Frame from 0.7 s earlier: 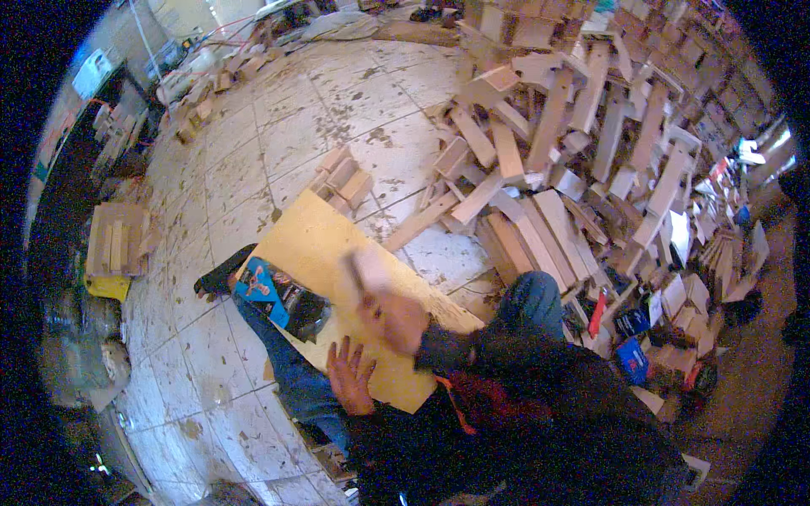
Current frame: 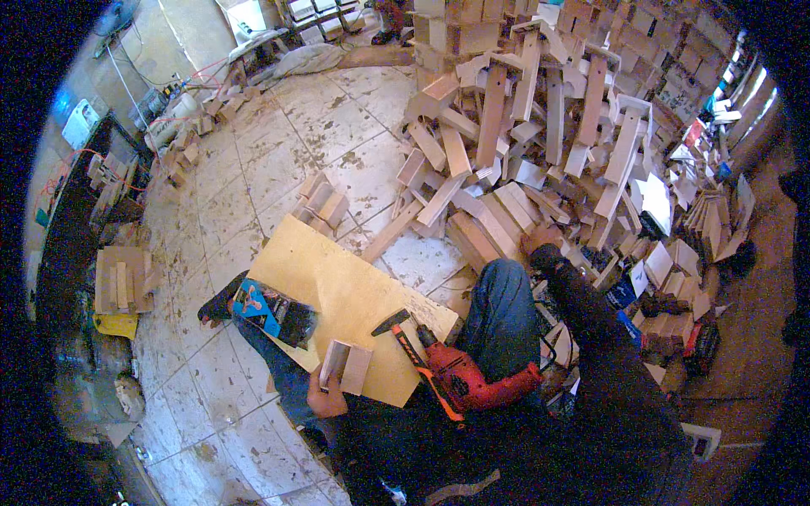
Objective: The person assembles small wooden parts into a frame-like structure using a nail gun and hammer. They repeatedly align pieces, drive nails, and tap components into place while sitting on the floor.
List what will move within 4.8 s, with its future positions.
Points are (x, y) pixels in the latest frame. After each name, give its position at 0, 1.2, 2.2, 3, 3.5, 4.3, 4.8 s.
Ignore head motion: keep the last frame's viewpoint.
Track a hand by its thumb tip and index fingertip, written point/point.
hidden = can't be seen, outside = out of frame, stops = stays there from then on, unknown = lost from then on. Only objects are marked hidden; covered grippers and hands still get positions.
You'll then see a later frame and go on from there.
long flat wooden slat: hidden (383, 380) (399, 394) stops
red electric drill: (463, 377) (463, 377) (458, 360) (478, 332) (444, 380) (389, 396) (371, 398)
left hand: (332, 374)/(323, 365) (347, 369)/(338, 352) (332, 429)/(327, 431) (306, 440)/(305, 439) (366, 387)/(368, 376) (399, 378)/(403, 365) (393, 380)/(390, 366)
right hand: (525, 237)/(541, 226) (404, 416)/(413, 379) (451, 367)/(471, 333) (473, 344)/(462, 321) (480, 420)/(455, 354) (395, 447)/(389, 391) (401, 435)/(344, 380)

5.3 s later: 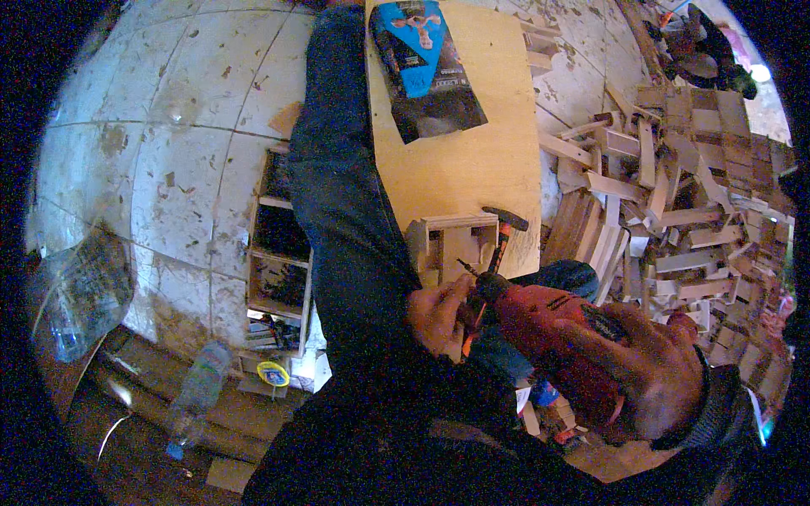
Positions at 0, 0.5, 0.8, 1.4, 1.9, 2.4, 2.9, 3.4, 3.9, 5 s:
U-shaped wooden bracket: (454, 240) (454, 235) (445, 237) (440, 237) (446, 247) (457, 254) (462, 261) (446, 246) (413, 218) (444, 130)
long flat wooden slat: (454, 276) (445, 305) (442, 306) (442, 308) (447, 316) (453, 316) (453, 313) (447, 308) (439, 302) (458, 242)
red electric drill: (561, 342) (558, 360) (534, 365) (531, 367) (548, 366) (558, 350) (537, 354) (561, 346) (519, 334) (518, 314)
small black screw: (456, 262) (449, 259) (440, 259) (441, 262) (451, 275) (460, 280) (462, 281) (452, 265) (445, 254) hidden
left hand: (466, 277)/(467, 273) (452, 247)/(449, 220) (446, 247)/(445, 218) (448, 247)/(448, 221) (454, 255)/(451, 231) (462, 268)/(463, 239) (455, 254)/(464, 233) (442, 232)/(452, 224) (396, 137)/(406, 117) (521, 122)/(528, 77)
right hand: (586, 420)/(562, 326) (563, 414)/(581, 349) (533, 406)/(551, 359) (531, 407)/(548, 360) (558, 420)/(573, 356) (575, 418)/(572, 351) (542, 414)/(551, 333) (566, 388)/(578, 345) (510, 354)/(520, 330) (452, 211)/(485, 195)

